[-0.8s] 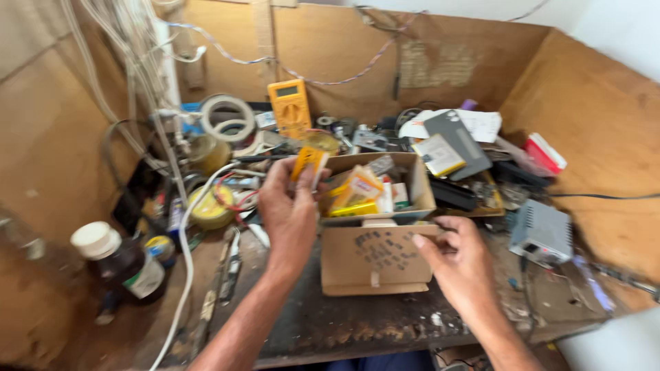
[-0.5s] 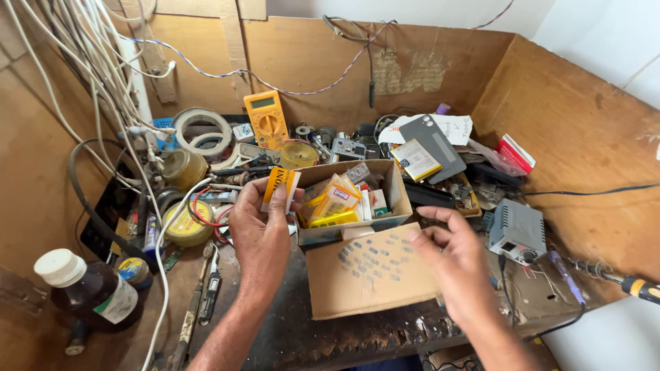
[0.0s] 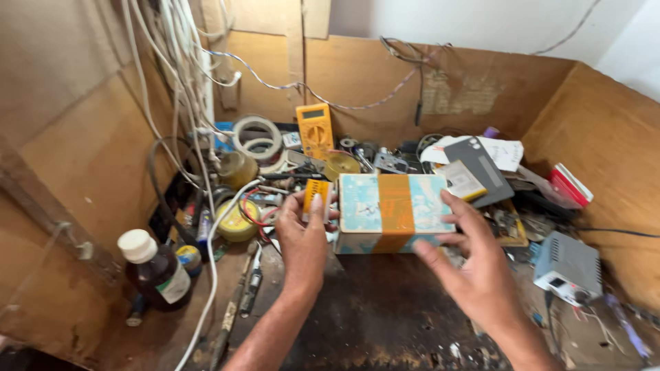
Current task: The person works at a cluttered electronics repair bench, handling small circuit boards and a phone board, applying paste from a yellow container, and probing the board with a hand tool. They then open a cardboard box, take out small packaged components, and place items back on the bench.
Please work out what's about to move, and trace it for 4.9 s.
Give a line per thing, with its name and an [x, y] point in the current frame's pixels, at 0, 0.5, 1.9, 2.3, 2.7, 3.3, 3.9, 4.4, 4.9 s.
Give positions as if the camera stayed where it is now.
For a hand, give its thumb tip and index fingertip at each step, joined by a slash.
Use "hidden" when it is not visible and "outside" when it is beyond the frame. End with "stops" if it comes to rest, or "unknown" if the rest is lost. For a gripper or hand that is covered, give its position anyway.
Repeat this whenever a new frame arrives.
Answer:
light blue cardboard box with orange tape: [394, 212] [390, 214] [545, 150] [538, 155] [539, 158] [545, 156] stops
small yellow-orange component packet: [317, 197] [310, 209] [315, 225] [328, 222] [348, 220] [361, 224] [377, 213] [375, 211] [382, 211]
black phone casing: [460, 218] [460, 218] [460, 218] [460, 218] [460, 218] [460, 218] [506, 186] [499, 223] [446, 247]
left hand: [317, 197]/[321, 193] [312, 212]/[313, 204] [317, 226]/[314, 221] [330, 229]/[326, 217] [342, 230]/[343, 215] [354, 235]/[358, 221] [374, 226]/[375, 212] [371, 219]/[372, 207] [383, 222]/[380, 208]
right hand: [420, 246]/[443, 190] [402, 253]/[393, 170] [534, 155]/[599, 126] [533, 157]/[589, 141] [530, 165]/[588, 144] [475, 225]/[479, 211] [510, 226]/[521, 196] [513, 249]/[522, 228] [485, 235]/[492, 223]

